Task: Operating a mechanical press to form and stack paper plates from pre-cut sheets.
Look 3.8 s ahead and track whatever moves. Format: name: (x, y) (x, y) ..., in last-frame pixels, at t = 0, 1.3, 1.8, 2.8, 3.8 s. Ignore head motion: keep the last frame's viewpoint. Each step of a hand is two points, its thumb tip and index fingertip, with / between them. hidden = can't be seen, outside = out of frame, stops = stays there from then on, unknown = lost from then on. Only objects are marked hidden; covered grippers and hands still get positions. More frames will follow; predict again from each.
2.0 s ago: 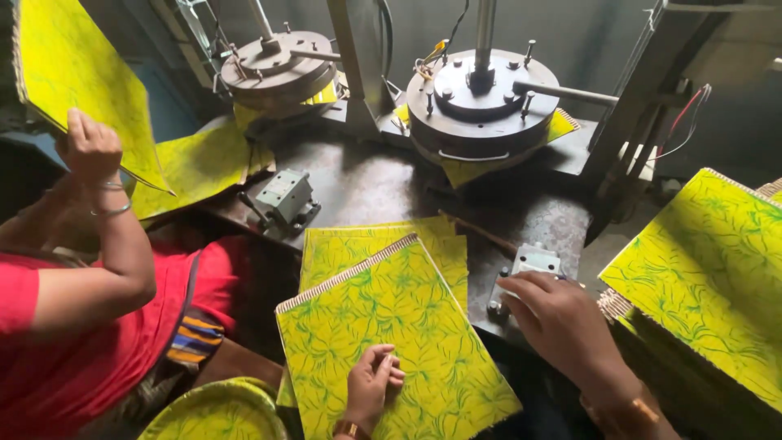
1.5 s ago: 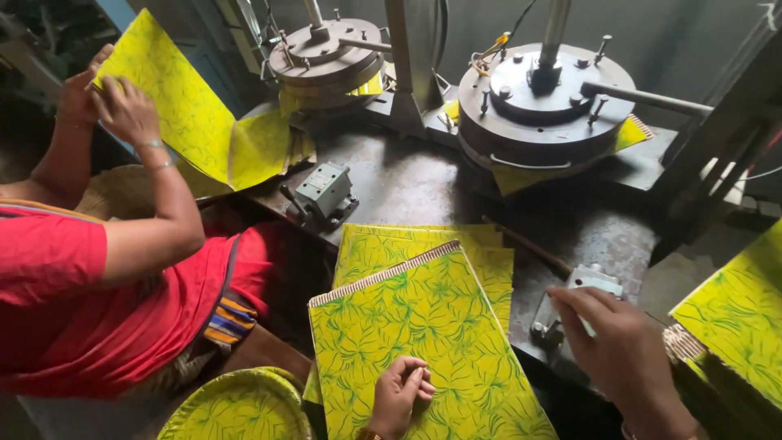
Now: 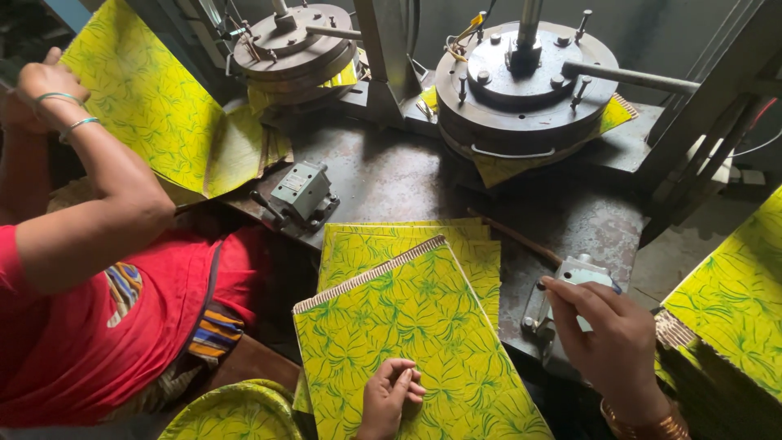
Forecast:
yellow patterned paper plate: hidden hidden hidden (539, 141) (510, 137)
yellow paper trim strip: hidden hidden (496, 172) (391, 209) (375, 197)
left hand: (408, 372)/(412, 366) (449, 304)/(453, 295) (491, 191)/(495, 185) (334, 241)/(337, 246) (441, 155)/(448, 154)
right hand: (548, 296)/(547, 281) (571, 302)/(573, 288) (576, 250)/(573, 234) stops

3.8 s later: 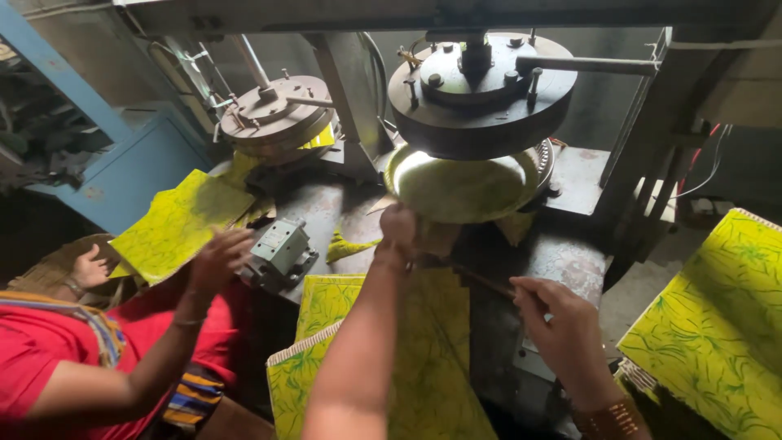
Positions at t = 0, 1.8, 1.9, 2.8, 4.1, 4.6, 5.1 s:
yellow patterned paper plate: (462, 186) outside outside stops
yellow patterned sheet / paper plate: (409, 373) (409, 373) (409, 373) (338, 407) (384, 408) (314, 417) (353, 354)
left hand: (409, 203)/(417, 202) outside outside outside outside outside outside

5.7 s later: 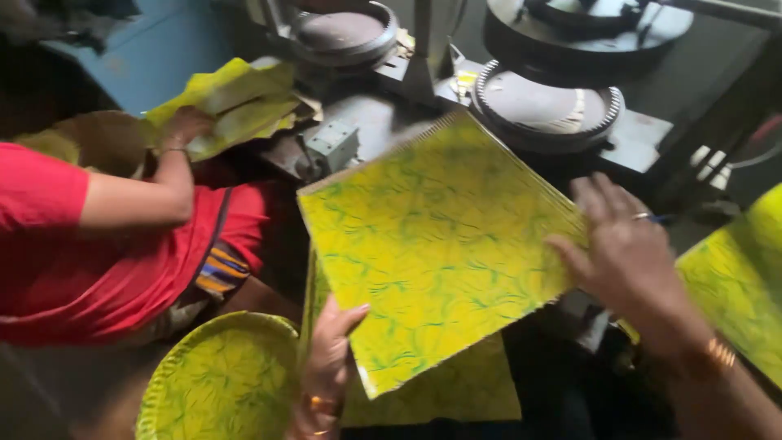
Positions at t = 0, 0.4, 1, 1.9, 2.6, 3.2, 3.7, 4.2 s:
yellow patterned sheet / paper plate: (442, 244) (492, 181) (555, 117) (565, 107) (571, 117) (552, 149) stops
left hand: (364, 309)/(366, 275) (366, 294)/(372, 274) (378, 339)/(382, 330) (396, 331)/(401, 323) (525, 170)/(481, 154) (466, 212)/(441, 197) (381, 319)/(363, 300) (380, 332)/(362, 312)
right hand: (540, 252)/(556, 201) (600, 187)/(589, 183) (547, 164)/(538, 166) (566, 300)/(529, 304) (542, 364)/(510, 335) (542, 363)/(511, 331) (529, 370)/(501, 333) (523, 370)/(496, 333)

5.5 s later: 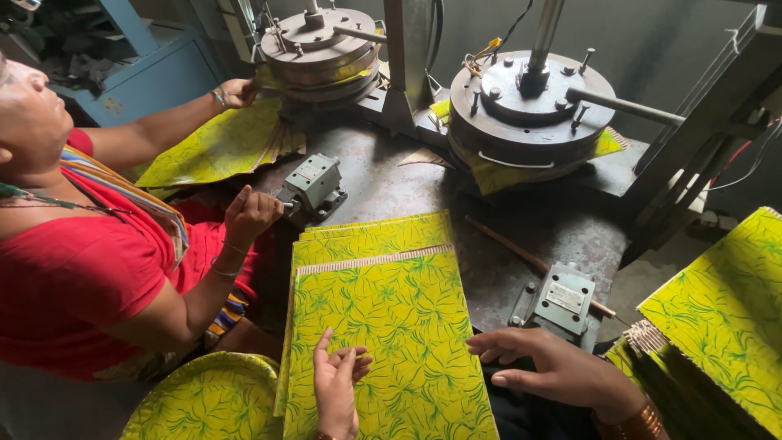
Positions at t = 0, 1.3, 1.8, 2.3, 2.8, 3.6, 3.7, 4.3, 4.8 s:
yellow patterned sheet / paper plate: (513, 169) (513, 169) (513, 169) (513, 169) (513, 169) (513, 169) (513, 169) (534, 165) (584, 145)
yellow patterned square sheet: (385, 348) (385, 348) (402, 353) (431, 355) (440, 347) (444, 331) stops
small stack of yellow sheets: (373, 238) (373, 238) (373, 238) (417, 235) (431, 228) stops
left hand: (349, 351)/(331, 330) (335, 350)/(319, 328) (329, 330)/(291, 319) (346, 334)/(325, 321) (422, 397)/(407, 346) (416, 401)/(400, 348) (417, 392)/(400, 345) (491, 195)/(496, 198) (451, 216)/(447, 224)
right hand: (494, 380)/(469, 341) (543, 331)/(530, 312) (509, 392)/(504, 374) (514, 410)/(511, 392) outside (556, 280)/(560, 259) (557, 276)/(560, 257) (572, 252)/(574, 250) (573, 252)/(573, 249)

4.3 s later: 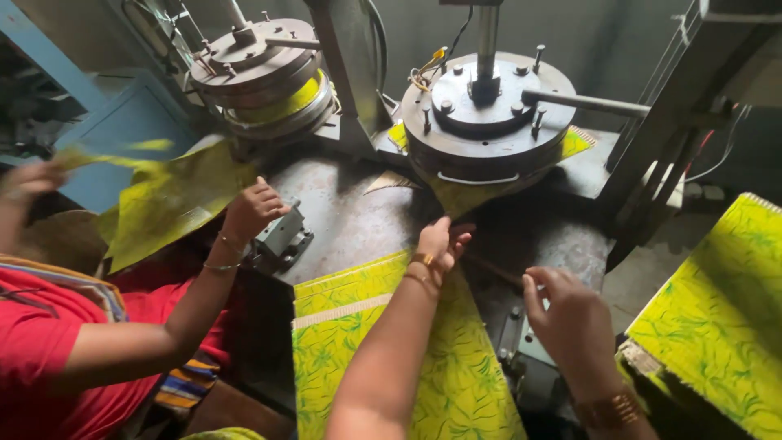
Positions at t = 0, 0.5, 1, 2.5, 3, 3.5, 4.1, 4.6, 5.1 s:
yellow patterned sheet / paper plate: (479, 186) (502, 176) (502, 176) (449, 227) outside outside outside stops
yellow patterned square sheet: (434, 367) (434, 367) (434, 367) (434, 367) (434, 367) (434, 367) (375, 439) (398, 273) (433, 183)
ring-shaped paper offcut: hidden (413, 226) (351, 288) (359, 228) stops
left hand: (449, 217)/(456, 218) (408, 248)/(405, 257) (281, 343)/(285, 349) (384, 287)/(383, 278) outside outside outside outside outside

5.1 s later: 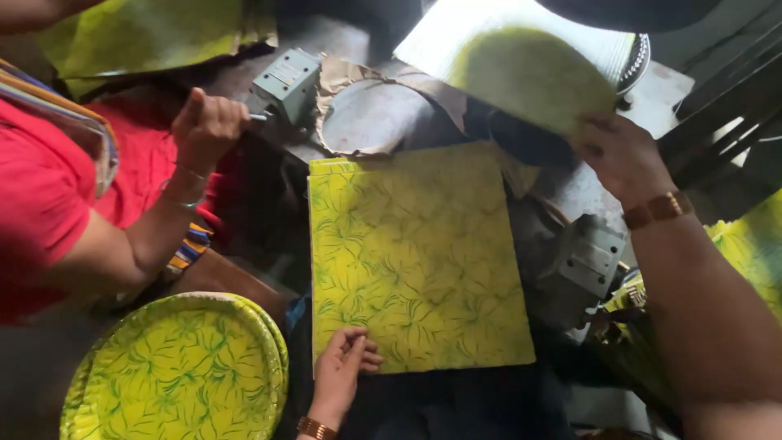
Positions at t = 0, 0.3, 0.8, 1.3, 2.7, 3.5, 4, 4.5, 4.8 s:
yellow patterned square sheet: (519, 61) (559, 58) (583, 61) (592, 61) (621, 50) (658, 89) stops
left hand: (362, 341)/(366, 333) (364, 338)/(369, 331) (363, 341)/(368, 333) (360, 340)/(365, 332) (531, 111)/(492, 82) (389, 239)/(372, 214) (374, 325)/(360, 295) (379, 328)/(365, 301) (378, 326)/(364, 300)
right hand: (593, 127)/(586, 117) (590, 125)/(592, 111) (565, 122)/(572, 101) (532, 124)/(542, 94) (561, 370)/(529, 326) (558, 378)/(519, 328) (550, 373)/(515, 327) (554, 371)/(517, 325) (553, 365)/(519, 319)

